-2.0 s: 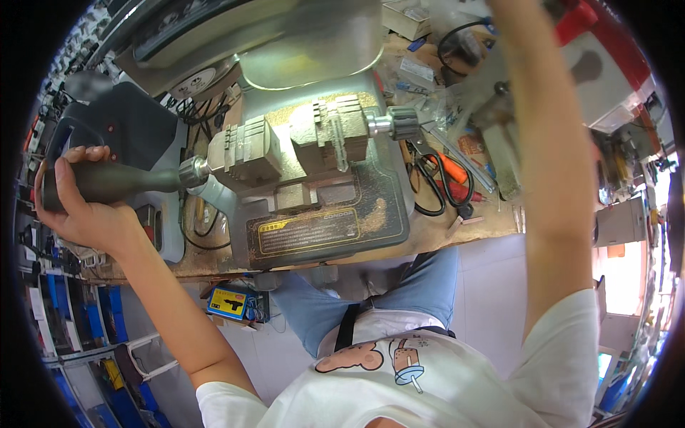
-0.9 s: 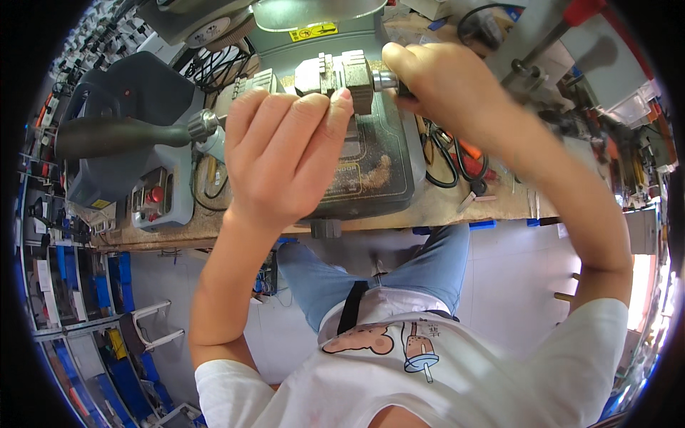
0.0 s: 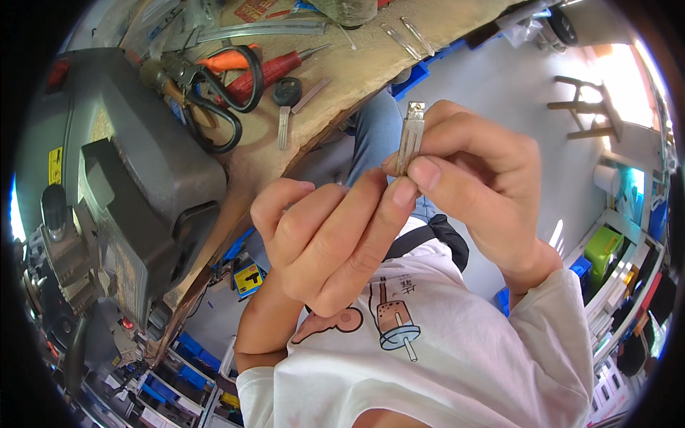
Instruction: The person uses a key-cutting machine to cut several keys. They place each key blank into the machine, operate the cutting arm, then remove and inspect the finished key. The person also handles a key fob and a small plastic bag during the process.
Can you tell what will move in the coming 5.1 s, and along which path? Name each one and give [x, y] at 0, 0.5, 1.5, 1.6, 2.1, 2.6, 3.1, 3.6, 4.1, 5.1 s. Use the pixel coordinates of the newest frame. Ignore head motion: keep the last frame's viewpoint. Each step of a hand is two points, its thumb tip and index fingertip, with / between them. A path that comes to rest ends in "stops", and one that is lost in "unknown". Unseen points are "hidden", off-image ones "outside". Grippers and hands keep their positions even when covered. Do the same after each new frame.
metal key blade: [411, 137] [415, 132] [377, 142] [400, 121] [376, 111] hidden hidden hidden hidden hidden
metal key blade: [417, 36] [417, 36] [417, 36] [417, 36] [436, 5] hidden hidden hidden hidden hidden
left hand: [391, 202]/[402, 177] [407, 194]/[414, 164] [380, 129]/[397, 126] [398, 100]/[408, 103] [378, 93]/[390, 97] [481, 105]/[487, 119] [636, 174]/[632, 179] unknown
right hand: [414, 170]/[407, 167] [427, 150]/[418, 159] [429, 91]/[438, 96] [446, 45]/[455, 69] [399, 64]/[408, 88] [498, 131]/[481, 145] [636, 181]/[630, 184] unknown

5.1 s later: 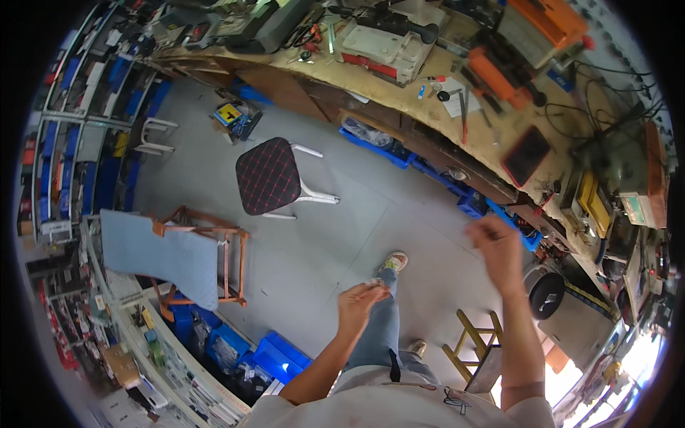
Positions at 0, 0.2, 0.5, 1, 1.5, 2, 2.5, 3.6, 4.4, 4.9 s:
black plastic key head: hidden hidden hidden [546, 419] [546, 419] [546, 419] [546, 419] outside outside outside
wooden stool with dark seat: [481, 358] [481, 358] [481, 358] [481, 358] [481, 358] [484, 365] hidden [539, 427] hidden hidden
left hand: [380, 289]/[385, 286] [389, 270]/[392, 268] [467, 302]/[465, 305] outside outside [506, 390]/[508, 386] [500, 388]/[500, 385] [547, 422]/[548, 423] outside outside
right hand: [468, 230]/[467, 229] [393, 262]/[394, 244] [478, 299]/[475, 296] outside outside outside outside outside outside outside

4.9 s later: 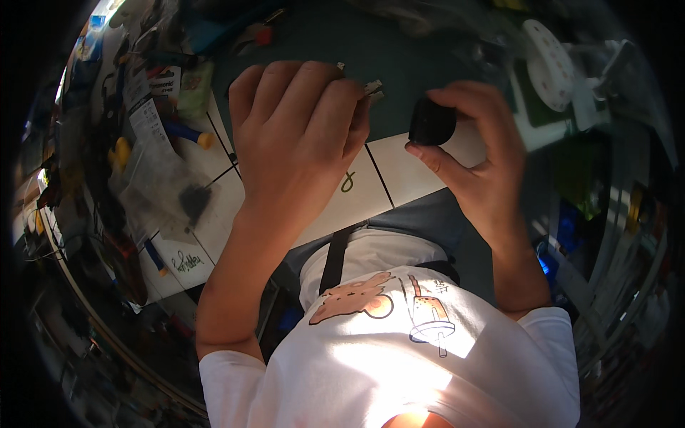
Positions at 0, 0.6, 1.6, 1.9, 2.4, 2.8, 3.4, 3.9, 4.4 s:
metal key blade: [372, 96] [384, 146] [366, 191] [373, 188] [369, 183] [373, 241] [375, 257] [380, 234] hidden
black plastic key head: [432, 122] [445, 137] [406, 185] [418, 177] [406, 177] [404, 233] [390, 246] [420, 227] [397, 187]
left hand: [357, 105]/[353, 93] [381, 147]/[374, 144] [357, 188]/[354, 190] [374, 187]/[368, 188] [366, 184]/[357, 187] [355, 245]/[350, 247] [352, 260]/[340, 263] [380, 255]/[376, 234] [393, 192]/[385, 186]
right hand: [417, 145]/[437, 100] [424, 168]/[441, 112] [399, 225]/[372, 169] [425, 205]/[406, 151] [403, 215]/[390, 150] [387, 247]/[397, 222] [377, 266]/[380, 247] [389, 247]/[410, 224] [404, 198]/[408, 188]

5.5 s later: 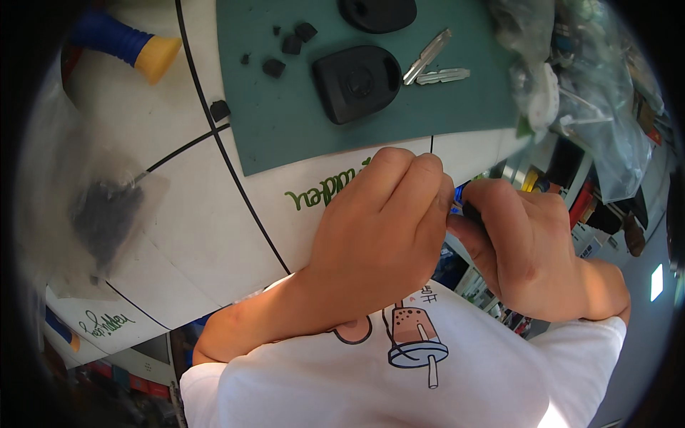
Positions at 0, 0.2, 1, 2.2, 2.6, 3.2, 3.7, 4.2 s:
metal key blade: hidden hidden [465, 293] [270, 231] stops
metal key blade: [427, 57] [427, 57] [427, 57] [427, 57] [427, 57] [427, 57] [427, 57] [414, 33]
black plastic key head: [469, 208] [463, 210] [489, 285] [339, 193] stops
black plastic key head: [356, 83] [356, 83] [356, 83] [330, 53] [385, 35] [471, 77] [478, 95] [451, 91]
left hand: [415, 216]/[424, 192] [418, 215]/[428, 192] [456, 292]/[429, 276] [321, 84]/[367, 22] [504, 90]/[494, 5] [566, 96]/[525, 125] [401, 31]/[418, 4] [386, 29]/[381, 7]
right hand: [453, 228]/[466, 203] [451, 230]/[461, 206] [505, 296]/[468, 273] [456, 75]/[463, 49] [479, 147]/[480, 91] [540, 157]/[529, 111] [531, 134]/[518, 114] [503, 124]/[495, 104]

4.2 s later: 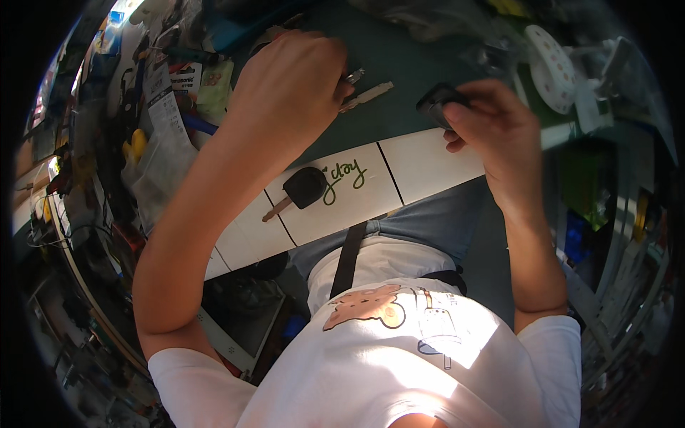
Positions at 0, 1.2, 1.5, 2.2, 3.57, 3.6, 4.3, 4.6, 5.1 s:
metal key blade: [352, 78] [379, 187] [386, 191] hidden [429, 112] [424, 108] hidden hidden hidden
metal key blade: [367, 95] [367, 95] [367, 95] [367, 95] [367, 95] [373, 90] [267, 139] [230, 162] [319, 142]
black plastic key head: [442, 105] [440, 168] [442, 173] [436, 192] [482, 98] [477, 90] hidden hidden hidden
black plastic key head: [295, 81] [295, 81] [295, 81] [295, 81] [295, 81] [295, 81] [295, 81] [299, 80] [371, 106]
left hand: [339, 84]/[327, 74] [364, 197]/[372, 187] [369, 199]/[375, 192] [387, 210]/[382, 204] [345, 92]/[333, 80] [354, 85]/[344, 68] [323, 160]/[314, 144] [220, 195]/[219, 187] [274, 182]/[292, 163]
right hand: [445, 110]/[447, 97] [425, 174]/[408, 149] [421, 178]/[407, 159] [414, 203]/[406, 181] [470, 111]/[467, 103] [464, 103]/[464, 88] [337, 145]/[339, 134] [311, 84]/[274, 71] [391, 89]/[349, 85]

